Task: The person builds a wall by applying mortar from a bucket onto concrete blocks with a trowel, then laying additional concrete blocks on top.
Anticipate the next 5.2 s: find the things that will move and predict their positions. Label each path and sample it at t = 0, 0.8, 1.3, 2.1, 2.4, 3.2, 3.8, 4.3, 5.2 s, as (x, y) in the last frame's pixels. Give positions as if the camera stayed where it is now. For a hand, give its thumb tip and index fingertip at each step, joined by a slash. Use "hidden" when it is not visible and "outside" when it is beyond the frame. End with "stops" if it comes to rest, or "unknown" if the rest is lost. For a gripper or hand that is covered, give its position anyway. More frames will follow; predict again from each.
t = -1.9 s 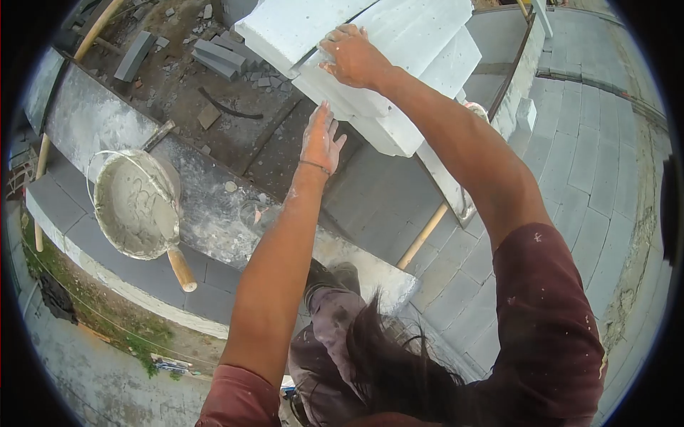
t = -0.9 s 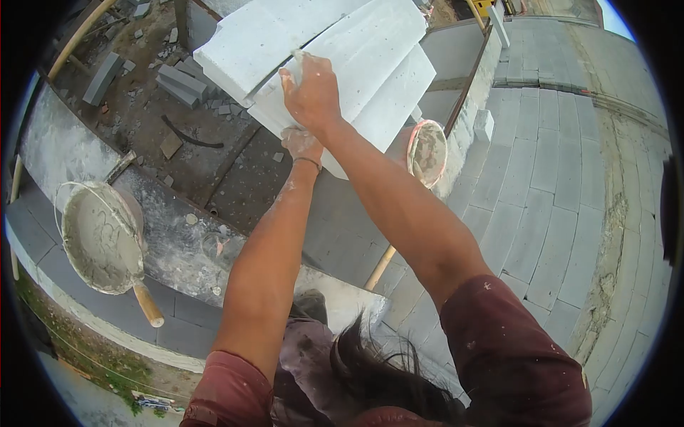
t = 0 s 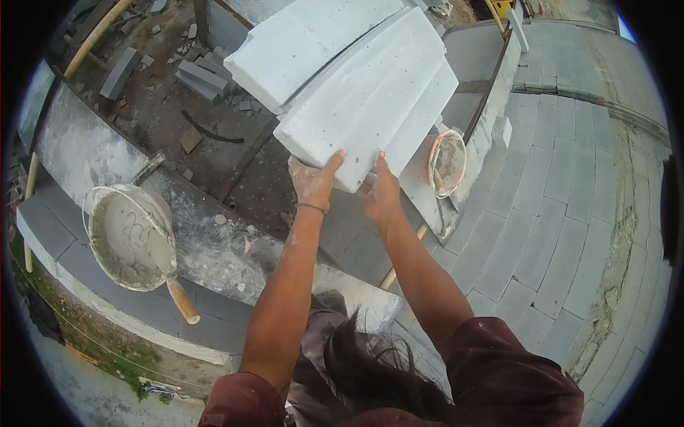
white concrete block: (361, 98) (288, 299) (273, 419) (266, 403) outside outside (158, 373) (166, 367) (161, 329)
left hand: (341, 154)/(305, 148) (277, 373)/(243, 354) outside outside outside outside (218, 410)/(216, 390) (219, 403)/(229, 398) (223, 413)/(229, 403)
right hand: (381, 152)/(366, 160) (393, 170)/(367, 163) (324, 314)/(311, 293) (238, 317)/(240, 318) (239, 361)/(245, 347) outside/(131, 409) (115, 387)/(104, 363) (122, 384)/(114, 364) (128, 384)/(119, 363)

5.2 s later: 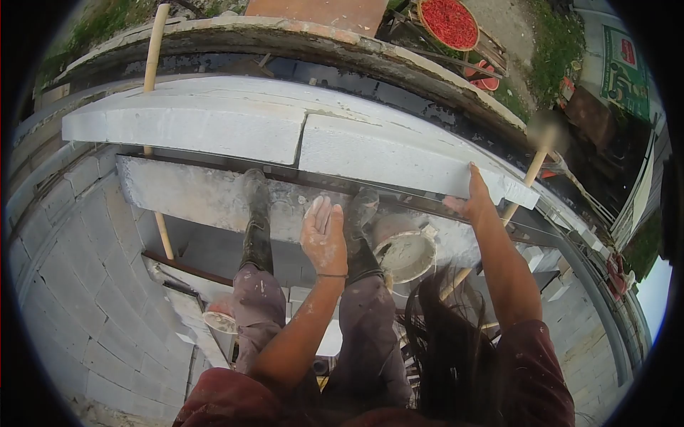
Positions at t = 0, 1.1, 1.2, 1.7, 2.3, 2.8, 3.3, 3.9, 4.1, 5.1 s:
white concrete block: (392, 153) (367, 148) (366, 150) (400, 160) stops
left hand: (334, 210)/(319, 198) (316, 147)/(331, 135) (315, 149)/(330, 135) (310, 167)/(312, 145) (334, 131)/(322, 118) (323, 127)/(308, 115) (315, 122)/(304, 108) (321, 135)/(321, 118) (316, 139)/(321, 117) (322, 143)/(324, 124)
right hand: (474, 162)/(465, 177) (403, 189)/(405, 146) (400, 189)/(406, 145) (384, 234)/(404, 209) (494, 199)/(492, 191) (493, 197)/(491, 191) (467, 218)/(462, 210) (426, 224)/(413, 217) (455, 222)/(444, 220) (486, 215)/(486, 207)

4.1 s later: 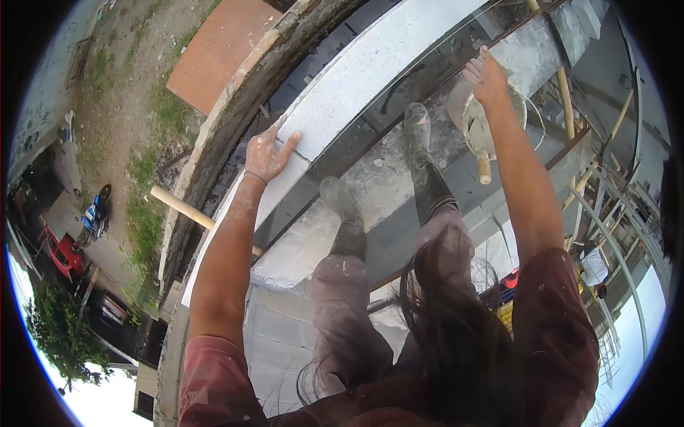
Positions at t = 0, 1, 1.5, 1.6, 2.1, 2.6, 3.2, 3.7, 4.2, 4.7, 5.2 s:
left hand: (294, 134)/(283, 117) (297, 132)/(287, 119) (299, 132)/(288, 119) (298, 132)/(288, 119) (296, 132)/(289, 121) (294, 133)/(286, 119) (296, 132)/(290, 114) (295, 132)/(290, 120) (293, 134)/(285, 135) (288, 132)/(273, 141) (377, 19)/(349, 25)
right hand: (481, 45)/(475, 53) (497, 8)/(488, 3) (499, 9)/(490, 3) (498, 7)/(488, 1) (495, 9)/(488, 4) (497, 9)/(487, 4) (495, 8)/(484, 3) (494, 9)/(483, 8) (481, 32)/(468, 36) (440, 234)/(435, 233) (429, 244)/(423, 243)

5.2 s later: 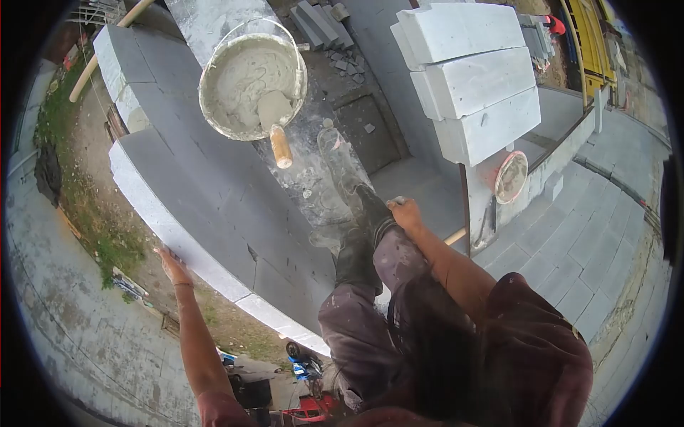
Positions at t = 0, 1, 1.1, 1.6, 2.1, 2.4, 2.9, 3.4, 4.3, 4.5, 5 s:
mortar-stained metal hatchet: hidden (237, 46) (236, 33) (140, 29) (109, 89) (117, 126) (117, 119) (115, 122) (122, 176) (151, 207) (212, 258)
left hand: (157, 248)/(169, 242) (136, 210)/(147, 214) (136, 209)/(148, 214) (140, 210)/(147, 215) (139, 210)/(145, 213) (138, 210)/(144, 213) (141, 209)/(145, 213) (139, 209)/(143, 212) (186, 280)/(190, 272) (215, 298)/(217, 289) (234, 301)/(233, 298)
right hand: (389, 199)/(389, 202) (274, 22)/(266, 16) (270, 7)/(258, 2) (162, 15)/(174, 10) (118, 85)/(123, 80) (116, 111)/(125, 106) (115, 105)/(124, 98) (116, 109)/(122, 105) (139, 200)/(149, 193) (165, 227)/(175, 215) (222, 262)/(229, 252)

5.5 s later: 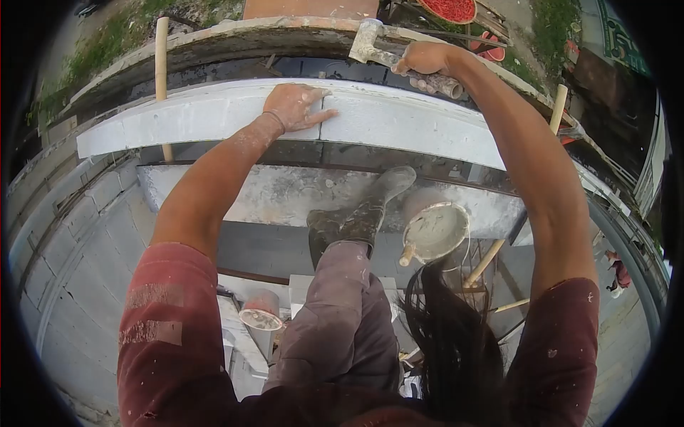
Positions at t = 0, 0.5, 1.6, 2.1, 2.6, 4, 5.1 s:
mortar-stained metal hatchet: (393, 61) (366, 83) (451, 170) (406, 159) (382, 161) (484, 164) (512, 163)
right hand: (394, 71)/(406, 79) (378, 92)/(390, 98) (425, 193)/(444, 192) (392, 195)/(410, 190) (370, 194)/(390, 186) (458, 182)/(464, 187) (500, 189)/(509, 193)

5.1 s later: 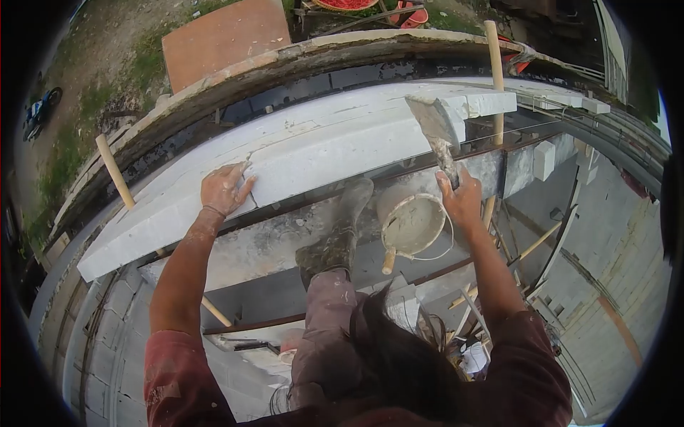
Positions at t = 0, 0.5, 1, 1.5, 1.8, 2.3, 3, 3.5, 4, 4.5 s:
mortar-stained metal hatchet: (440, 147) (376, 182) (350, 189) (311, 200) (312, 204) (313, 206) (303, 254) (264, 225) (292, 208) (304, 206)
right hand: (437, 180)/(449, 178) (372, 204)/(385, 206) (341, 219)/(350, 225) (300, 225)/(307, 235) (297, 224)/(305, 235) (294, 224)/(299, 241) (281, 258)/(271, 268) (263, 225)/(252, 231) (291, 207)/(279, 209) (304, 204)/(293, 207)

